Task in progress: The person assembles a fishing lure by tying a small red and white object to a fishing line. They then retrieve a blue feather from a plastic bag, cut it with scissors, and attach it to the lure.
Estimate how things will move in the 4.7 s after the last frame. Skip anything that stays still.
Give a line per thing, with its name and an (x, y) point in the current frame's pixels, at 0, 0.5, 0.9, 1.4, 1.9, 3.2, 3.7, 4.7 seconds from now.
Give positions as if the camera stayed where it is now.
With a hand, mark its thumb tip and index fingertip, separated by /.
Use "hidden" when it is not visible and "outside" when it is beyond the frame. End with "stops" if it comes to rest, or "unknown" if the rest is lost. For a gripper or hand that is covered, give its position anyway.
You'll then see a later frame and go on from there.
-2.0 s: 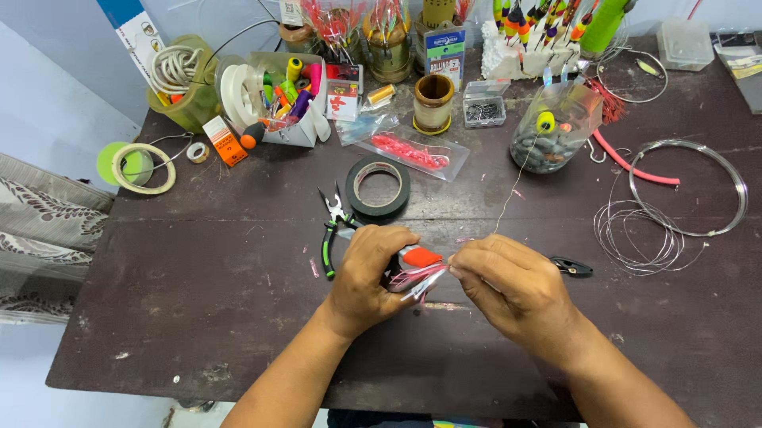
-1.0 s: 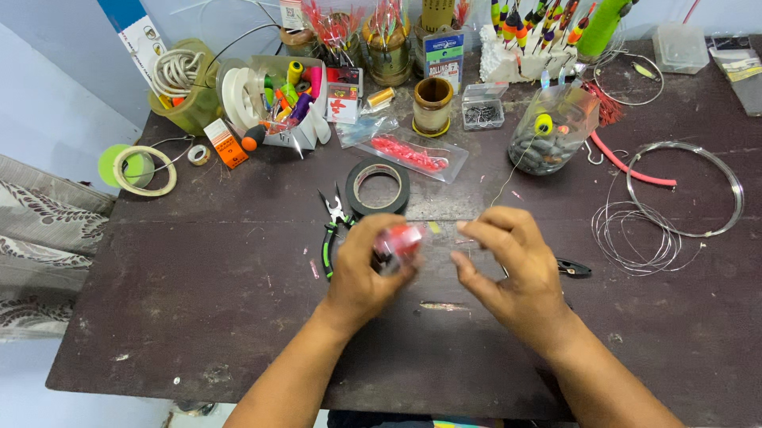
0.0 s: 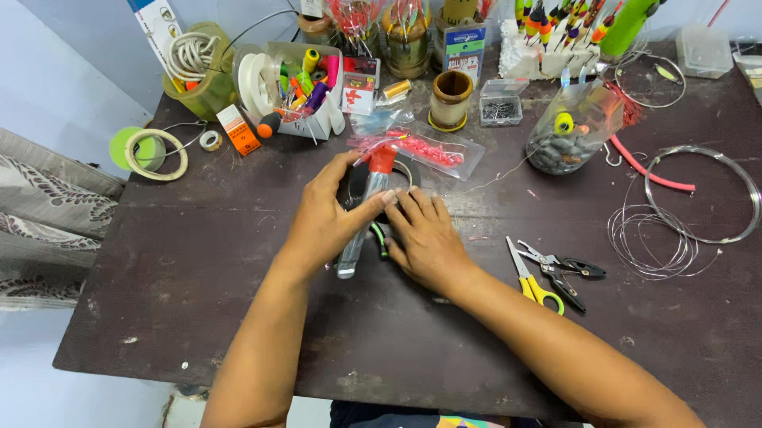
metal spring clamp with red tips: (373, 196) (384, 200) (399, 192) (402, 215) (397, 242) (389, 235) (385, 238) (374, 235)
black tape roll: (387, 181) (383, 191) (382, 191) (411, 214) (406, 232) (415, 217) (413, 219) (411, 224)
green and black pliers: (379, 235) (355, 226) (322, 214) stops
left hand: (390, 197)/(370, 158) (404, 204)/(381, 160) (415, 193)/(395, 150) (423, 221)/(409, 181) (419, 248)/(407, 206) (412, 243)/(386, 198) (411, 242)/(384, 195) (362, 199)/(351, 179)
right hand: (388, 242)/(387, 204) (339, 242)/(335, 232) (380, 256)/(386, 248) (408, 270)/(406, 251) (415, 292)/(400, 264) (420, 280)/(411, 246) (419, 285)/(409, 254) (405, 317)/(395, 298)

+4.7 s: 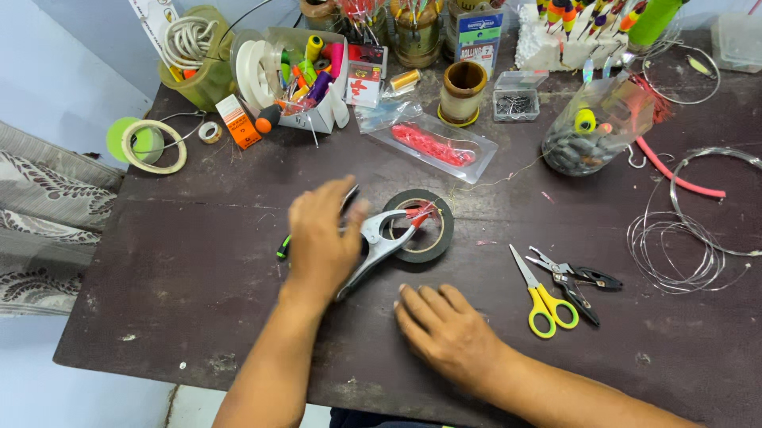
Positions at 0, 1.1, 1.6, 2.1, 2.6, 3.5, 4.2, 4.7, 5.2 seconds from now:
clear bag of blue feathers: (386, 114) (391, 113) (392, 114) (370, 122) (358, 137) (363, 153) (363, 154) (359, 152) (334, 137)
clear packet of pink material: (432, 145) (410, 135) (416, 132) (416, 130) (451, 143) stops
left hand: (364, 205)/(353, 182) (359, 128)/(359, 130) (362, 128)/(365, 135) (348, 142)/(352, 145) (348, 150)/(350, 152) (348, 173)/(347, 175) (350, 175)/(348, 176) (346, 170)/(346, 171) (309, 164)/(310, 165)
right hand: (408, 329)/(398, 309) (418, 168)/(433, 139) (423, 156)/(437, 140) (422, 154)/(436, 137) (373, 139)/(374, 136) (334, 103)/(339, 101) (338, 108)/(342, 103) (334, 109)/(338, 86) (381, 96)/(390, 97)

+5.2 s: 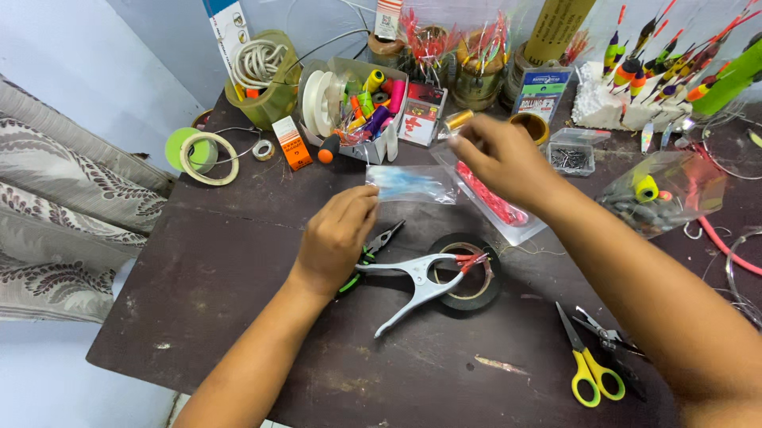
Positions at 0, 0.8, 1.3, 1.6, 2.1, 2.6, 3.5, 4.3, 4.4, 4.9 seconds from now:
clear bag of blue feathers: (410, 184) (543, 225) (581, 233) (592, 258) (576, 246) (582, 237) (576, 233) (566, 245) (567, 263) (561, 266)
left hand: (375, 203)/(375, 204) (485, 262)/(494, 273) (513, 260)/(510, 210) (540, 227)/(540, 265) (536, 239)/(572, 248) (531, 270)/(561, 248) (526, 267)/(540, 235) (541, 271)/(561, 235) (542, 251)/(557, 233) (543, 250)/(546, 244)
right hand: (451, 144)/(457, 144) (606, 247)/(602, 230) (687, 235)/(658, 235) (730, 263)/(690, 275) (638, 269)/(625, 252) (658, 257)/(629, 250) (638, 258)/(617, 236) (644, 250)/(627, 231) (643, 257)/(611, 235) (598, 291)/(576, 270)

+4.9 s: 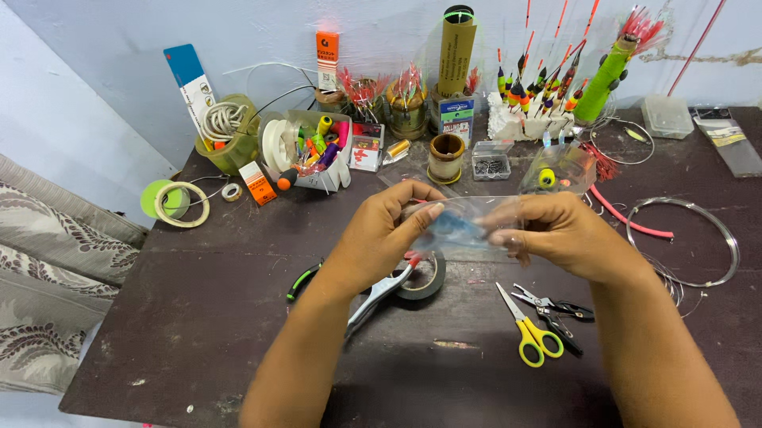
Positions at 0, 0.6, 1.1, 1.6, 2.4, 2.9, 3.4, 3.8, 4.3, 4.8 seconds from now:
clear bag of blue feathers: (461, 225) (463, 213) (463, 210) (464, 210) (468, 210) (470, 201) (468, 199) (469, 196) (471, 195) (461, 192)
left hand: (439, 210)/(444, 208) (432, 222)/(451, 201) (438, 221)/(456, 203) (432, 208)/(448, 203) (436, 207)/(457, 203) (443, 220)/(458, 204) (438, 215)/(455, 197) (437, 209)/(452, 195) (452, 211)/(457, 191) (436, 190)/(448, 191)
right hand: (494, 242)/(477, 230) (493, 223)/(486, 203) (493, 210)/(487, 199) (492, 221)/(477, 207) (507, 226)/(488, 225) (506, 220)/(482, 211) (502, 222)/(481, 214) (505, 213)/(510, 246) (499, 219)/(491, 208) (501, 213)/(496, 209)

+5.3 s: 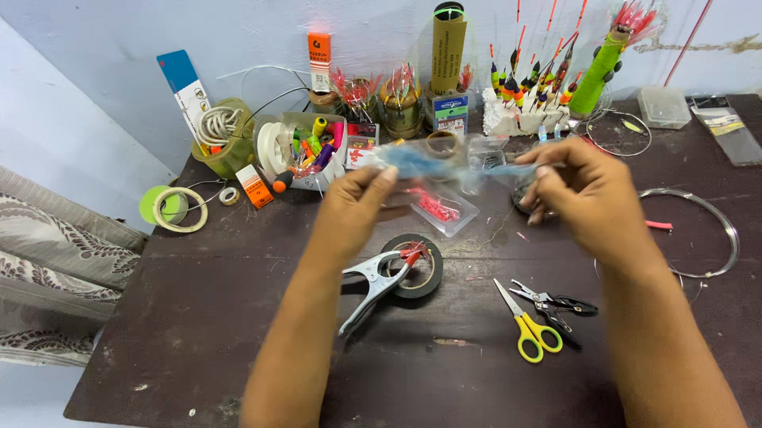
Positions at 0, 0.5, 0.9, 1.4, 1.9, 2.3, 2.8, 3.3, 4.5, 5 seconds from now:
clear bag of blue feathers: (417, 163) (335, 179) (333, 226) (353, 206) stops
blue feather: (506, 170) (580, 150) (570, 154) (533, 164) (502, 173) (491, 177) (424, 167) (467, 166) (474, 200) (477, 185)
left hand: (395, 176)/(409, 173) (322, 189)/(332, 177) (322, 228)/(321, 231) (307, 209)/(289, 219) (481, 204)/(475, 176) (469, 193)/(471, 190) (399, 184)/(403, 186) (477, 194)/(475, 196) (467, 199)/(469, 208) (450, 190)/(450, 194)
right hand: (537, 174)/(537, 173) (610, 135)/(612, 138) (598, 138)/(603, 140) (561, 147)/(559, 147) (541, 164)/(543, 164) (527, 170)/(524, 171) (482, 227)/(483, 203) (483, 202)/(482, 183) (491, 203)/(483, 197) (512, 183)/(509, 170)

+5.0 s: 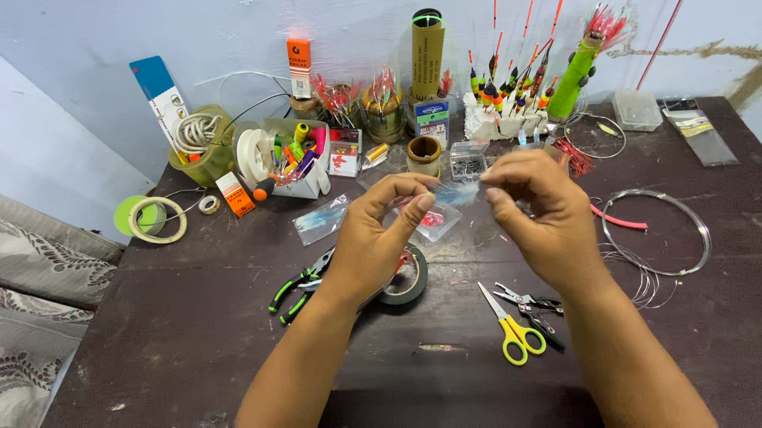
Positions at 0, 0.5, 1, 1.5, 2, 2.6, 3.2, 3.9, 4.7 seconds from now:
blue feather: (456, 193) (457, 197) (458, 197) (462, 189) (460, 169) (411, 177) (451, 207) (500, 184) (421, 161)
left hand: (429, 199)/(429, 202) (434, 201)/(434, 206) (434, 201)/(434, 205) (322, 157)/(325, 151) (411, 195)/(415, 196) (448, 204)/(449, 202) (438, 242)/(439, 235) (459, 213)/(458, 205) (389, 187)/(389, 187)
right hand: (491, 190)/(487, 177) (481, 194)/(478, 190) (487, 196)/(483, 196) (506, 183)/(504, 178) (501, 184)/(505, 188) (446, 218)/(449, 210) (439, 226)/(449, 225) (493, 181)/(495, 184) (590, 158)/(566, 127)

